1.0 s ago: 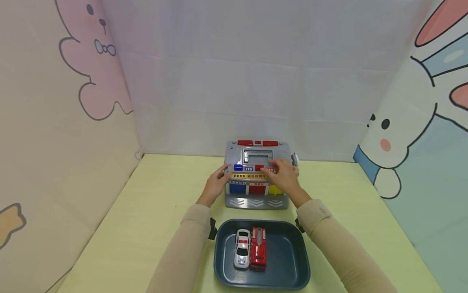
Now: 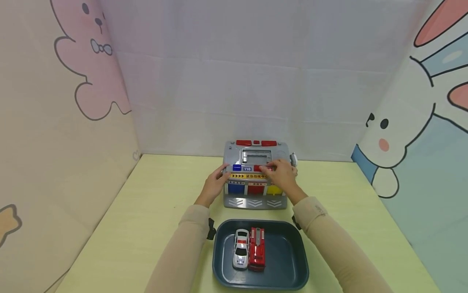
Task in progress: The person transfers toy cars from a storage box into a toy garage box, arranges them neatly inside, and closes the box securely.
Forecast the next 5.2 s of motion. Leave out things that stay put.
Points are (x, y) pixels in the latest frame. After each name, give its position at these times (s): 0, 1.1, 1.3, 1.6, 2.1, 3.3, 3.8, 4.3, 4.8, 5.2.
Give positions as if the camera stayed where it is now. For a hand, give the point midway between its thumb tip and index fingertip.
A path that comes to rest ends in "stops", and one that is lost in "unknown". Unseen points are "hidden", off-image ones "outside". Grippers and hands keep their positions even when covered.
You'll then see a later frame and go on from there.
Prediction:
right hand: (263, 168) (262, 167) (263, 166) (265, 165) (270, 166) (268, 191) (267, 203) (265, 214) (262, 223) (262, 230)

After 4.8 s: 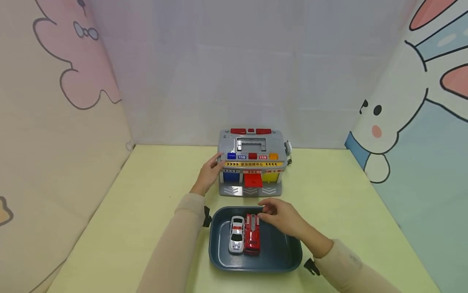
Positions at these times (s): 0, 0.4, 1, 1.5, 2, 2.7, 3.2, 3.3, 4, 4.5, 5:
right hand: (257, 211) (257, 218) (255, 225) (254, 229) (252, 232) (251, 232) (253, 232) (254, 232) (254, 230) (255, 229) (257, 224)

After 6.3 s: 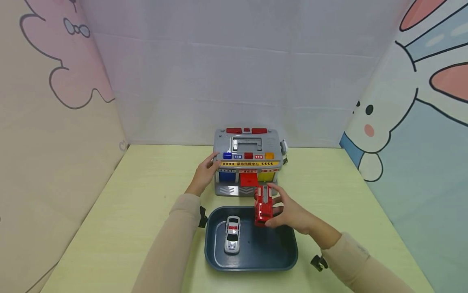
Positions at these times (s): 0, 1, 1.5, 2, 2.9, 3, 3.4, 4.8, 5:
red toy fire truck: (263, 205) (269, 193) (277, 189) (278, 189) (271, 190) (270, 190) (267, 191) (254, 192) (252, 192)
right hand: (265, 202) (271, 188) (279, 185) (279, 186) (273, 186) (272, 186) (268, 187) (255, 190) (254, 190)

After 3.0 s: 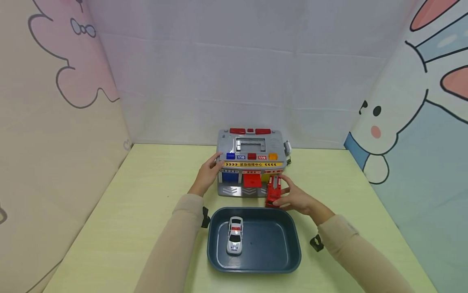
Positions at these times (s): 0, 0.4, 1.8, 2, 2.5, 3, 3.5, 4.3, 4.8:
red toy fire truck: (273, 191) (270, 192) (257, 193) (255, 193) (254, 193) stops
right hand: (275, 187) (271, 188) (258, 190) (257, 190) (255, 190) stops

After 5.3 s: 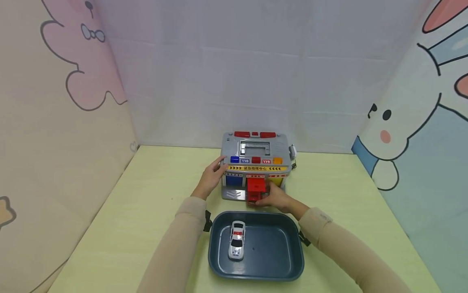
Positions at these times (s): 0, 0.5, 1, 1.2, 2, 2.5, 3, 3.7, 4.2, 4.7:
right hand: (256, 194) (256, 193) (258, 191) (258, 193) (260, 192) (260, 191) (259, 189) (261, 189) (265, 186) (262, 180)

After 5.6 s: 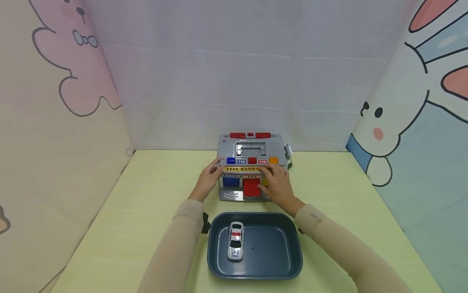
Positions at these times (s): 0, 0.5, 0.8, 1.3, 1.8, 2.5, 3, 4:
right hand: (257, 178) (257, 177) (257, 176) (257, 175) (257, 174) (256, 175) (258, 175) (272, 165)

